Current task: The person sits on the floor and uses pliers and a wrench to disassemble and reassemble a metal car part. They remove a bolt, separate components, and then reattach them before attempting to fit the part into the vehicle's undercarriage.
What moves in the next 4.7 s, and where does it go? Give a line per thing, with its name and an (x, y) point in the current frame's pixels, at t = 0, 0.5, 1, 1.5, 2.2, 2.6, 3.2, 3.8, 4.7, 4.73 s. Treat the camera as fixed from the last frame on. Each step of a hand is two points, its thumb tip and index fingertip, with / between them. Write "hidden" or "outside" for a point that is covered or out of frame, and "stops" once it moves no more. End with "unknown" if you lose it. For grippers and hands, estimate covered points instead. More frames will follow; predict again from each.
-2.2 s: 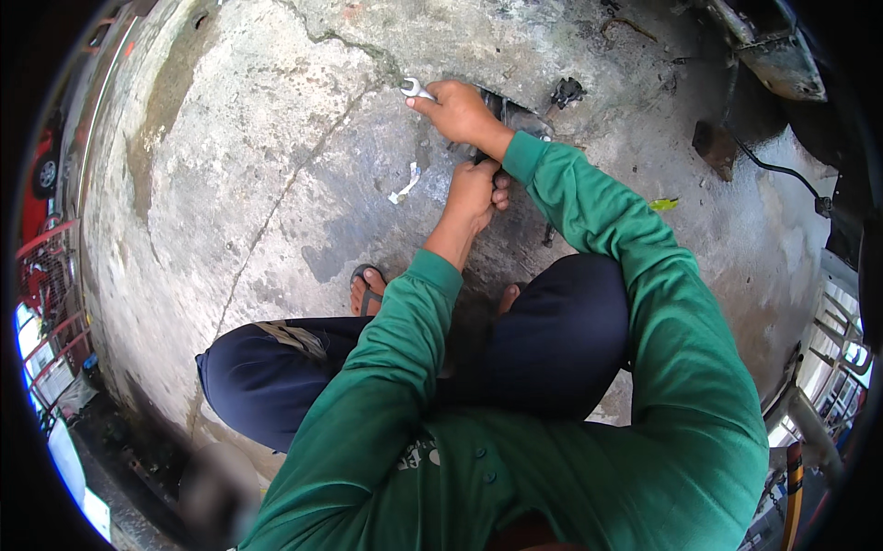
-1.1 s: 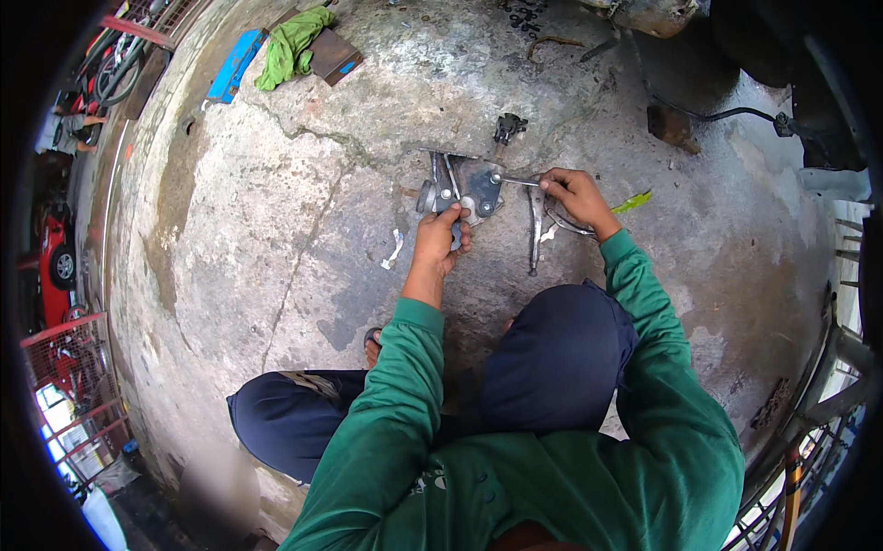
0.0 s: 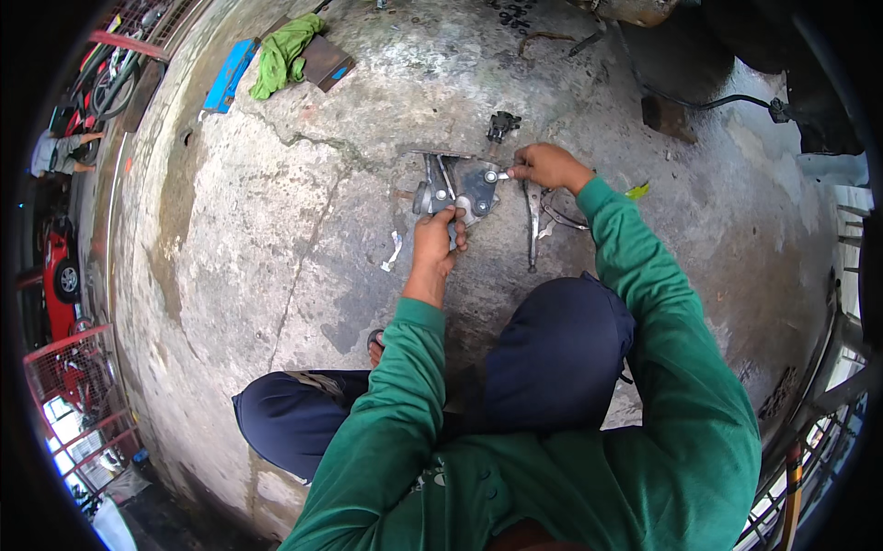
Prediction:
grey metal steering gearbox with bracket: (457, 189) (454, 188) (452, 189) (453, 187) (453, 187) (455, 184) (455, 190) (511, 183) (578, 209) (578, 205)
silver combination wrench: (521, 174) (520, 176) (508, 201) (517, 200) (525, 174) (530, 208) (522, 209) hidden hidden hidden
left hand: (450, 207)/(462, 213) (451, 207)/(462, 213) (450, 209)/(462, 214) (452, 207)/(463, 212) (452, 207)/(463, 212) (447, 202)/(456, 209) (447, 208)/(457, 215) (540, 228)/(530, 225) (551, 217)/(539, 217) (553, 215)/(541, 215)
right hand: (510, 176)/(522, 177) (510, 179)/(531, 179) (504, 199)/(511, 207) (504, 196)/(515, 205) (512, 175)/(538, 179) (528, 204)/(538, 224) (523, 205)/(537, 229) (532, 217)/(531, 241) (597, 236)/(611, 233) (600, 234)/(611, 231)

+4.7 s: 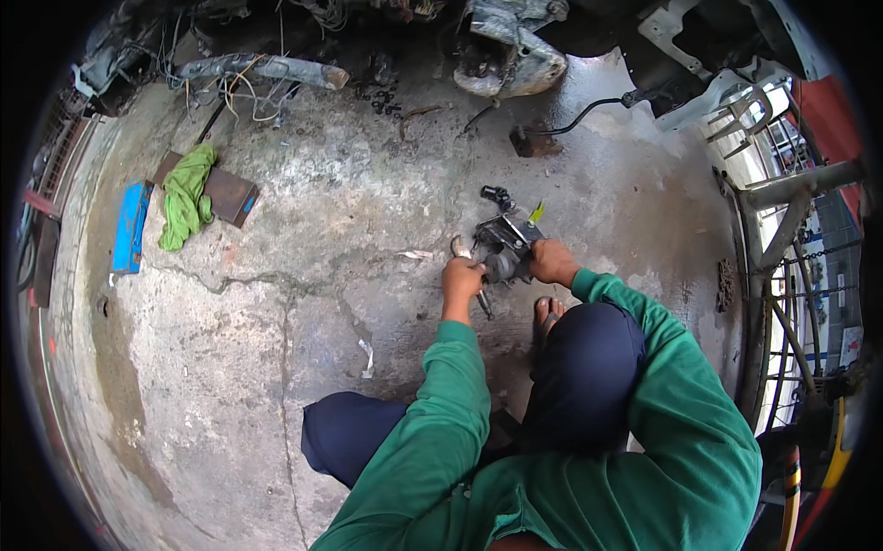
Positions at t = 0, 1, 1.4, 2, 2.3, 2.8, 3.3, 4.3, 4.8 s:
grey metal steering gearbox with bracket: (504, 247) (618, 134) (575, 101) (563, 83) (551, 69) (524, 51) (519, 50) (521, 45) (522, 42)
left hand: (488, 264)/(476, 268) (559, 99)/(558, 116) (541, 74)/(557, 90) (537, 65)/(547, 69) (527, 55)/(540, 59) (495, 44)/(503, 47) stops
right hand: (532, 261)/(538, 254) (653, 166)/(636, 157) (622, 125)/(605, 120) (613, 68)/(620, 69) (611, 69)/(585, 77) (557, 54)/(541, 53) (529, 65)/(535, 51) (531, 62)/(540, 51) (531, 59)/(543, 49)

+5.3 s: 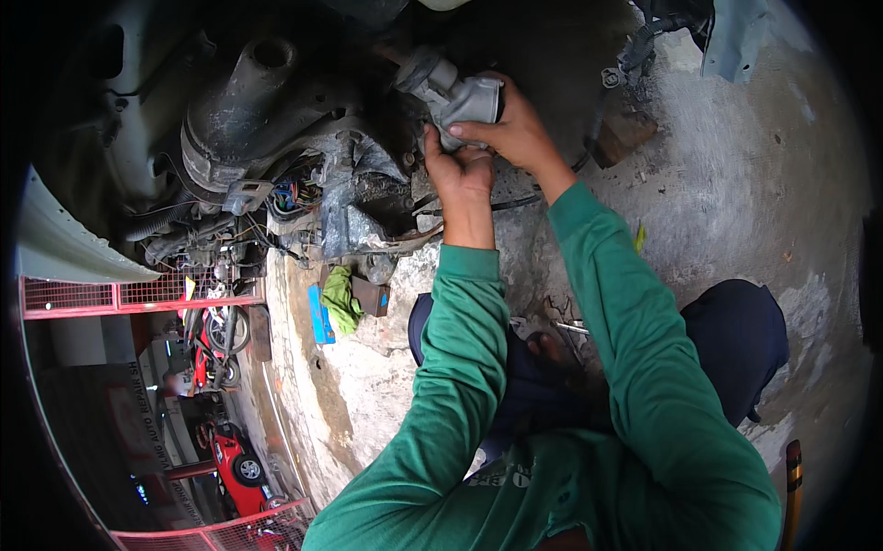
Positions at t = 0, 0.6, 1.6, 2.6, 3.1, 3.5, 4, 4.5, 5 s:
grey metal steering gearbox with bracket: (453, 96) (435, 91) (445, 96) (451, 100) (489, 91) hidden hidden hidden hidden
black steering shaft with universal joint: hidden hidden hidden hidden hidden (406, 171) (382, 174) (403, 158) (402, 156)
left hand: (424, 123)/(445, 107) (412, 125)/(446, 111) (419, 131)/(446, 113) (455, 140)/(481, 136) (392, 279)/(402, 286) (390, 183)/(394, 158) (378, 189)/(375, 168) (385, 175)/(391, 163) (390, 188)/(386, 173)
right hand: (451, 131)/(477, 77) (437, 131)/(471, 76) (448, 133)/(469, 76) (451, 132)/(471, 78) (495, 108)/(495, 77) unknown

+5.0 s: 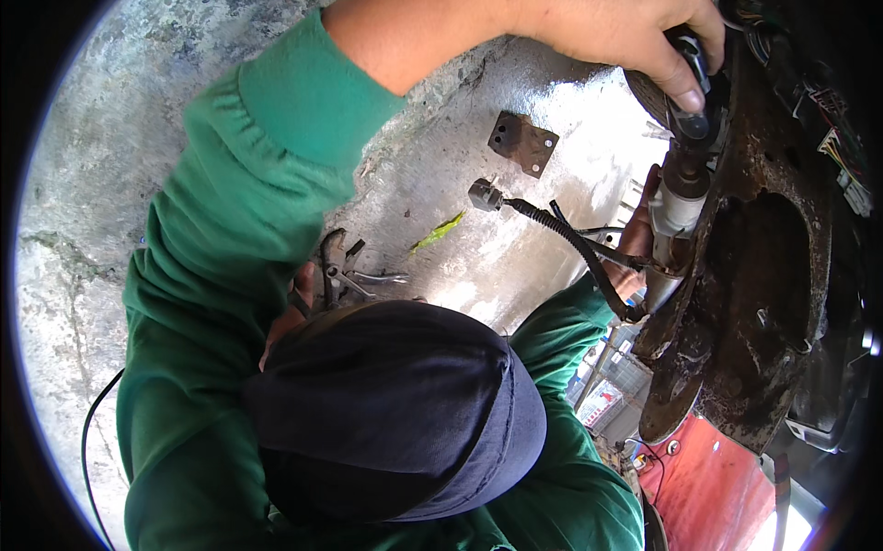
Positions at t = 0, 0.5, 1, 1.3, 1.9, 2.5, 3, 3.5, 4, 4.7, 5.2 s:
grey metal steering gearbox with bracket: hidden hidden hidden hidden (688, 193) (697, 174) (698, 166) (690, 167) (687, 177) (686, 172) (710, 212)
black steering shaft with universal joint: (691, 85) (696, 106) (702, 108) (679, 121) (751, 200) (795, 277) stops
left hand: (689, 101)/(698, 62) (718, 95)/(673, 50) (715, 102)/(645, 52) (752, 96)/(669, 57) outside unknown

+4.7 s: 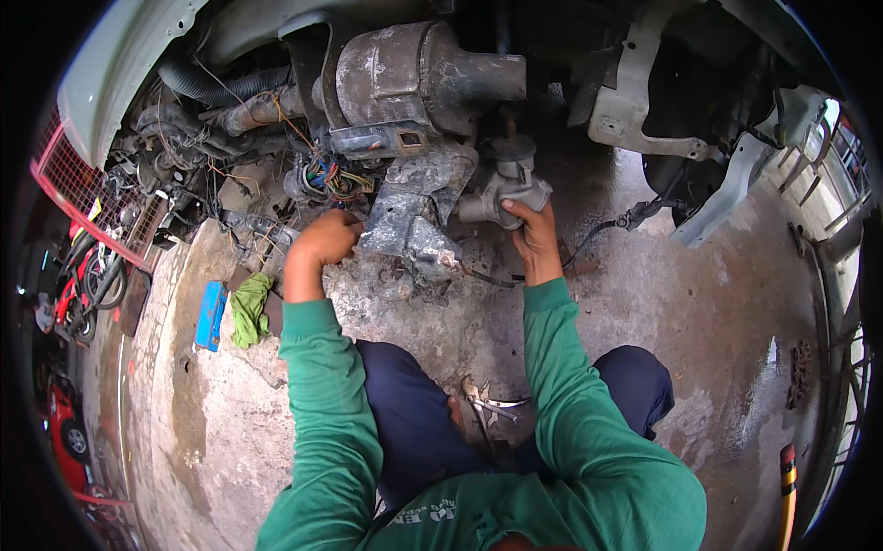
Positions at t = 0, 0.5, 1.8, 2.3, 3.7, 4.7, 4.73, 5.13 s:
black steering shaft with universal joint: (506, 105) (506, 105) hidden (522, 101) (527, 96) (535, 101) stops
left hand: (364, 226)/(358, 234) (541, 215)/(525, 218) (483, 186)/(502, 178) (480, 187)/(499, 178) (475, 185)/(492, 179) (469, 185)/(485, 176) stops
right hand: (507, 202)/(518, 174) (510, 203)/(514, 184) (526, 73)/(528, 76) (522, 81)/(523, 72) (520, 96)/(524, 78) (516, 97)/(520, 90) stops

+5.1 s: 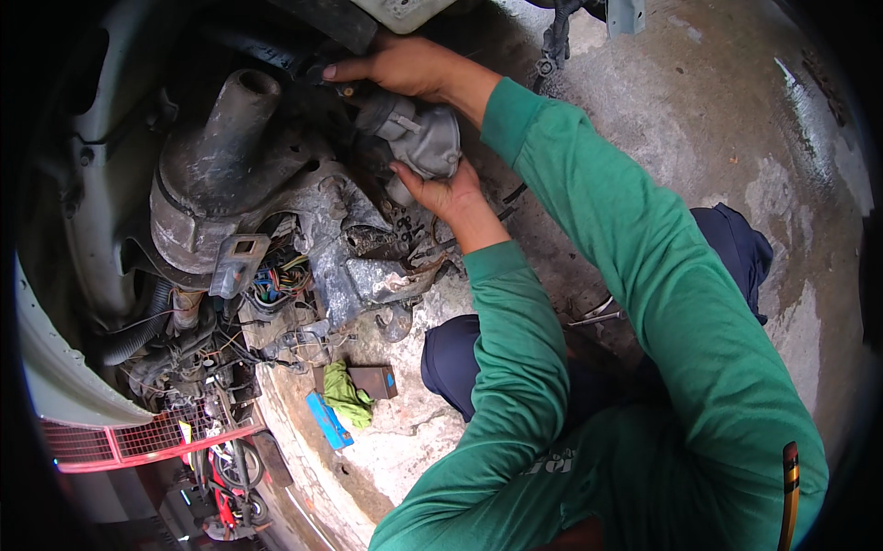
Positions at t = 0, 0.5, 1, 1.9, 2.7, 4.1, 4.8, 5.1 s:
grey metal steering gearbox with bracket: (415, 138) (419, 136) (430, 135) (434, 134) (433, 131) (412, 141) stops
black steering shaft with universal joint: (317, 73) (324, 75) (355, 61) (363, 81) (369, 83) (317, 96) hidden hidden
left hand: (385, 165)/(395, 139) (388, 167)/(402, 142) (398, 162)/(411, 137) (402, 161)/(413, 134) (401, 160)/(414, 134) (385, 174)/(402, 147) (404, 187)/(432, 163) (439, 184)/(457, 171)
right hand: (320, 77)/(326, 70) (322, 82)/(321, 63) (339, 64)/(341, 50) (343, 95)/(333, 58) (355, 89)/(345, 65) (424, 174)/(417, 133) (415, 161)/(416, 126) (417, 132)/(411, 120)

